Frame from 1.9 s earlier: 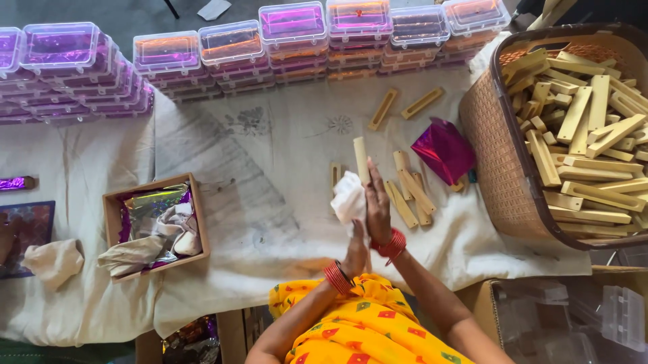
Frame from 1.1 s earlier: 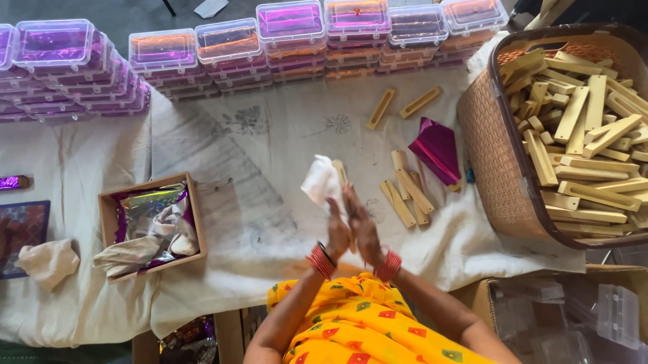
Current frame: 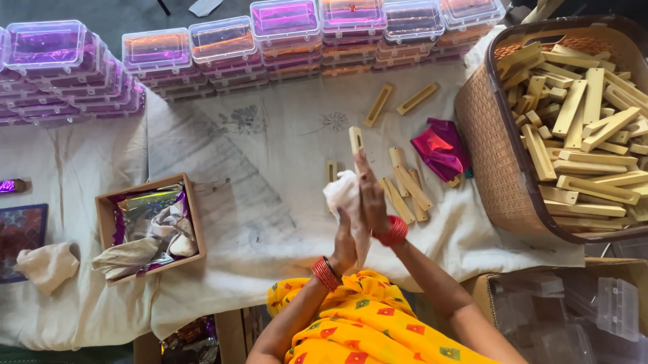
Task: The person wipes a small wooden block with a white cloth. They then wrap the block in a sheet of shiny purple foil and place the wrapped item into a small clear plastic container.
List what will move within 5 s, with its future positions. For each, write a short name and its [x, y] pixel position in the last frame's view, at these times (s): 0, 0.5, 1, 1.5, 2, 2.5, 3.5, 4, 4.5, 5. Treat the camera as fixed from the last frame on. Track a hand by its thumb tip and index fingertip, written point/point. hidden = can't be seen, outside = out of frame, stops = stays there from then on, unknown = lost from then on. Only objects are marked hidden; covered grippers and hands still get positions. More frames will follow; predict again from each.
white cloth: [344, 199] [331, 190] [308, 178] [315, 175] [343, 202] [322, 180] [308, 171] [337, 194] [341, 199] [318, 185]
slotted wooden block: [358, 152] [350, 160] [329, 202] [336, 178] [355, 154] [342, 164] [334, 184] [349, 155] [357, 150] [337, 180]
left hand: [337, 208]/[359, 191] [321, 201]/[344, 182] [301, 190]/[332, 174] [316, 188]/[334, 174] [338, 209]/[360, 195] [328, 198]/[345, 179] [309, 193]/[327, 179] [335, 211]/[349, 193] [338, 215]/[354, 195] [319, 200]/[337, 183]
right hand: [365, 178]/[358, 154] [352, 189]/[355, 163] [340, 229]/[336, 207] [346, 203]/[344, 177] [359, 173]/[365, 146] [344, 184]/[354, 156] [342, 215]/[348, 186] [359, 182]/[358, 155] [357, 169]/[364, 140] [345, 205]/[348, 180]

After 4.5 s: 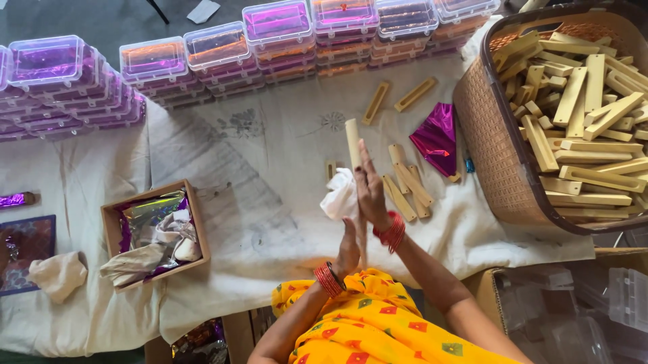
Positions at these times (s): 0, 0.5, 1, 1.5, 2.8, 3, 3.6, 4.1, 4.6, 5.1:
white cloth: [341, 197] [318, 184] [299, 177] [309, 177] [326, 192] [321, 187] [334, 190] [346, 199] [320, 182] [312, 168]
slotted wooden block: [354, 148] [336, 178] [324, 204] [331, 192] [367, 161] [341, 176] [348, 158] [360, 154] [343, 182] [347, 196]
left hand: [338, 213]/[354, 192] [319, 199]/[338, 181] [296, 188]/[314, 174] [309, 193]/[328, 180] [312, 200]/[336, 181] [314, 197]/[330, 181] [323, 198]/[348, 178] [347, 218]/[361, 200] [324, 202]/[337, 179] [295, 183]/[313, 163]
right hand: [355, 166]/[362, 137] [345, 203]/[347, 178] [334, 231]/[332, 203] [339, 216]/[337, 187] [361, 169]/[376, 151] [350, 192]/[352, 169] [357, 179]/[363, 151] [367, 172]/[377, 145] [355, 203]/[356, 178] [353, 208]/[355, 190]

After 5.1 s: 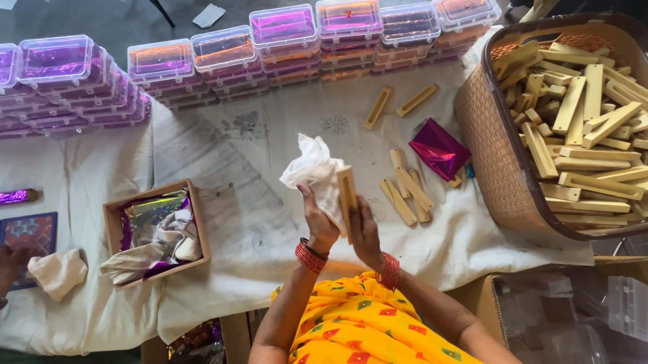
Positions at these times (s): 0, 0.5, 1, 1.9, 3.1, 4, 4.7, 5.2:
white cloth: [314, 172] [318, 186] [297, 193] [315, 197] [324, 197] [317, 179] [334, 198] [316, 185]
slotted wooden block: [348, 200] [348, 191] [402, 176] [370, 231] [349, 197] [341, 201] [349, 173] [335, 203]
left hand: [297, 187]/[315, 167] [297, 187]/[317, 175] [265, 186]/[294, 173] [329, 205]/[327, 188] [326, 218]/[339, 195] [318, 203]/[338, 181] [334, 212]/[348, 198] [311, 199]/[334, 187]
right hand: [354, 213]/[356, 195] [358, 204]/[356, 181] [411, 179]/[404, 160] [381, 233]/[354, 221] [359, 210]/[366, 183] [343, 216]/[342, 188] [348, 191]/[353, 158] [339, 217]/[338, 189]

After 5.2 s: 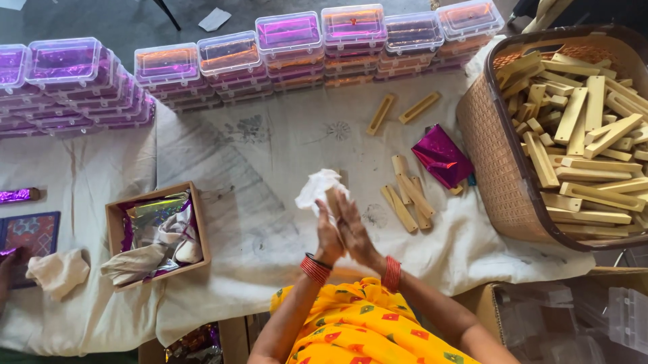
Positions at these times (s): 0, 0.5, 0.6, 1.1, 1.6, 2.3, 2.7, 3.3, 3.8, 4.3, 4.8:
white cloth: [318, 189] [315, 183] [324, 191] [335, 202] [341, 199] [331, 200] [316, 185] [318, 185] [317, 193] [331, 191] [346, 201]
slotted wooden block: [336, 207] [332, 214] [338, 204] [357, 186] [359, 189] [364, 199] [345, 221] [338, 209] [337, 214] [346, 187] [358, 169]
left hand: [312, 203]/[335, 191] [308, 196]/[329, 182] [313, 202]/[338, 189] [326, 208]/[344, 193] [343, 217]/[354, 201] [321, 210]/[339, 193] [326, 208]/[339, 192] [315, 203]/[341, 189] [317, 211]/[339, 196] [335, 216]/[349, 199] [350, 225]/[367, 213]
right hand: [340, 221]/[339, 193] [341, 229]/[341, 200] [344, 217]/[343, 192] [360, 189]/[373, 167] [360, 192]/[357, 173] [366, 187]/[366, 173] [345, 232]/[350, 203] [346, 231]/[344, 202] [346, 237]/[345, 210] [352, 208]/[351, 182] [367, 189]/[362, 160]

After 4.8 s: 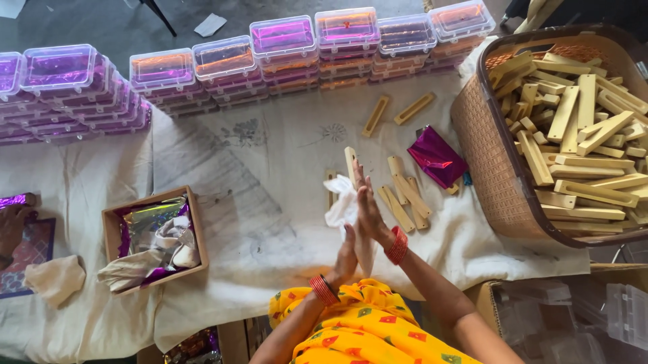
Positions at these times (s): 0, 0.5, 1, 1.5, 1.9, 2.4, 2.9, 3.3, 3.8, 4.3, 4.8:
white cloth: [342, 203] [343, 203] [328, 202] [343, 202] [314, 186] [332, 210] [337, 201] [314, 186] [311, 186] [316, 189] [333, 206]
slotted wooden block: [353, 171] [355, 168] [357, 181] [360, 169] [338, 213] [356, 174] [350, 170] [330, 205] [331, 210] [332, 189] [339, 169]
left hand: [347, 227]/[364, 215] [340, 225]/[358, 210] [317, 213]/[338, 196] [342, 223]/[356, 203] [311, 205]/[332, 187] [323, 217]/[342, 199] [338, 221]/[355, 199] [310, 205]/[332, 187] [307, 201]/[330, 187] [321, 208]/[335, 192] [335, 218]/[353, 207]
right hand: [362, 190]/[357, 162] [357, 187]/[358, 158] [351, 191]/[372, 162] [362, 184]/[372, 157] [344, 234]/[349, 206] [360, 195]/[369, 170] [358, 199]/[356, 168] [345, 236]/[336, 203] [339, 237]/[337, 212] [346, 217]/[342, 190] [349, 187]/[346, 160]

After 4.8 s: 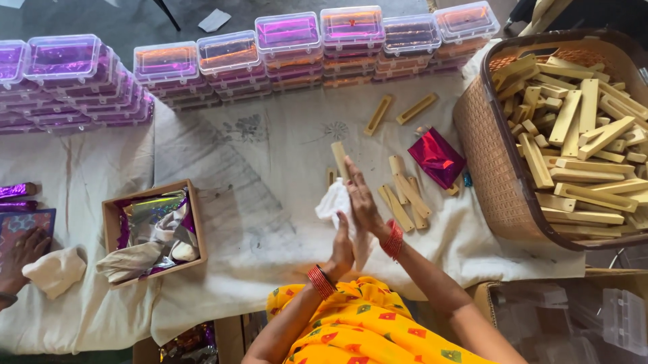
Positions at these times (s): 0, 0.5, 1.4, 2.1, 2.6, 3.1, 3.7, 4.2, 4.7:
white cloth: [335, 203] [332, 202] [330, 194] [346, 206] [332, 198] [316, 190] [282, 217] [277, 247] [266, 234]
slotted wooden block: [342, 166] [344, 169] [343, 168] [352, 163] [346, 165] [338, 179] [353, 171] [350, 180] [350, 180]
left hand: [337, 215]/[355, 204] [325, 211]/[343, 202] [334, 216]/[351, 192] [348, 222]/[367, 210] [334, 219]/[351, 200] [313, 210]/[336, 196] [262, 212]/[288, 202] [253, 243]/[280, 239] [239, 237]/[251, 230]
right hand: [352, 184]/[350, 157] [350, 186]/[352, 161] [349, 195]/[350, 168] [362, 187]/[359, 161] [341, 198]/[347, 172] [330, 214]/[338, 187] [331, 200]/[342, 178] [352, 303]/[330, 293] [357, 247]/[346, 243]

